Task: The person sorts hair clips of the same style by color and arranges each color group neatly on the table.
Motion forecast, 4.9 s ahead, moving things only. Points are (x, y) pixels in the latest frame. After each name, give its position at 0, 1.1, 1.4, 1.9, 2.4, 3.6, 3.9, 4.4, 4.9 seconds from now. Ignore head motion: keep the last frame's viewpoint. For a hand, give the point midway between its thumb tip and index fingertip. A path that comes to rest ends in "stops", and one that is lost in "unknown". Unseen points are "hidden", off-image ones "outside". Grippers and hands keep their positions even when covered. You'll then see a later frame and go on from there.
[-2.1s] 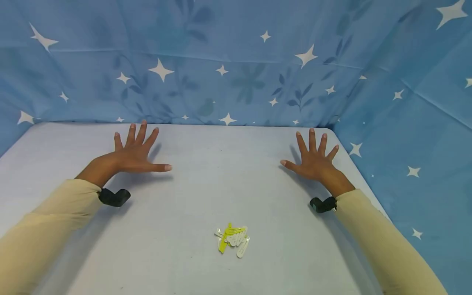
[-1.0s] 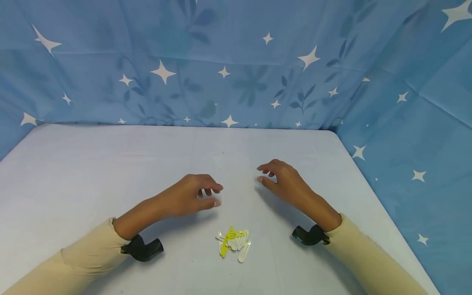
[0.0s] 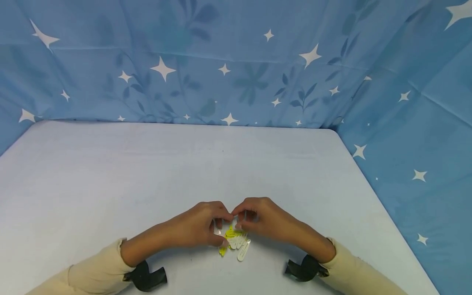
yellow snap hair clip: hidden hidden (226, 236) (224, 234) (226, 229) (222, 203) (225, 198) (226, 192) (223, 179)
yellow snap hair clip: (230, 231) (235, 228) (237, 225) (240, 224) (241, 221) (243, 207) (245, 206) (251, 194) (248, 179)
left hand: (234, 235) (232, 239) (235, 238) (232, 235) (231, 232) (226, 202) (227, 194) (229, 188) (226, 177)
right hand: (238, 223) (241, 227) (242, 225) (246, 225) (247, 223) (245, 209) (245, 207) (252, 191) (249, 176)

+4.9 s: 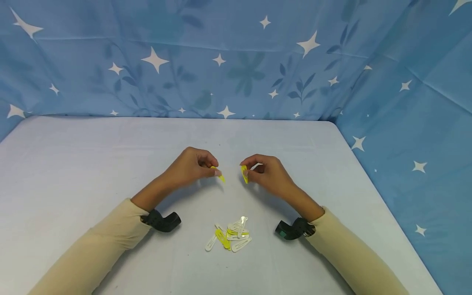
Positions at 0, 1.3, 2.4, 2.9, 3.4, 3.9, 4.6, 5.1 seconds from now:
yellow snap hair clip: (219, 175) (221, 156) stops
yellow snap hair clip: (245, 174) (235, 157) stops
left hand: (222, 172) (226, 152) (226, 149) (227, 151) (225, 154) stops
right hand: (247, 171) (238, 152) (237, 150) (236, 150) (238, 148) (237, 148) (240, 149) (243, 154)

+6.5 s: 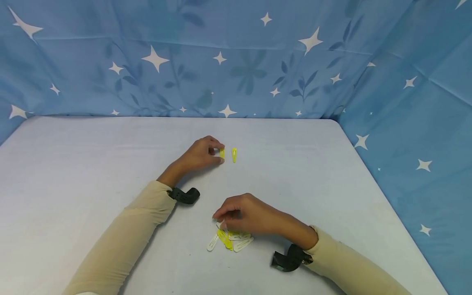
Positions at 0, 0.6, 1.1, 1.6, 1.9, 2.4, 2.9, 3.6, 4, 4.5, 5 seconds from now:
yellow snap hair clip: (223, 238) (223, 236) (223, 232) (225, 224) (225, 223) (229, 218) (230, 209) (241, 182) (244, 170) (248, 159) (245, 154)
right hand: (220, 224) (219, 234) (222, 230) (223, 224) (223, 222) (227, 214) (230, 203) (243, 176) (248, 164) (251, 154) (248, 148)

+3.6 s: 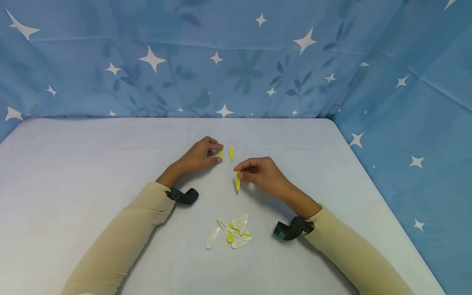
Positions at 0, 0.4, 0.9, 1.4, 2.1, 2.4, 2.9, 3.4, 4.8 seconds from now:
yellow snap hair clip: (238, 181) (241, 169) (245, 158) (242, 153) stops
right hand: (240, 174) (245, 162) (248, 153) (245, 148) (243, 148) (243, 148) (243, 148) (245, 146) (231, 184)

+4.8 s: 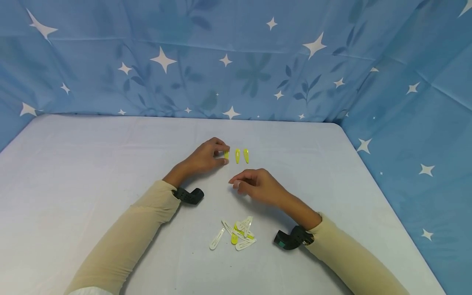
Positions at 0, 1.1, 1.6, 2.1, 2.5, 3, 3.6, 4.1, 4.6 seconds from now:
yellow snap hair clip: (243, 232) (243, 232) (243, 231) (243, 231) (244, 230) (245, 231) (247, 223) (244, 220) (243, 213)
right hand: (237, 185) (237, 216) (240, 224) (242, 228) (243, 229) (245, 229) (244, 216) (244, 211) (244, 205)

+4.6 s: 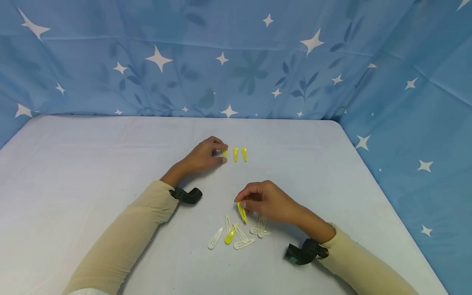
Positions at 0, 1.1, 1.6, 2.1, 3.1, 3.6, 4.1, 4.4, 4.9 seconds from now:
yellow snap hair clip: (242, 212) (254, 167) (254, 160) (255, 152) (252, 152) stops
right hand: (242, 205) (257, 160) (258, 152) (258, 145) (255, 147) (256, 147) (257, 149) (254, 152) (246, 168)

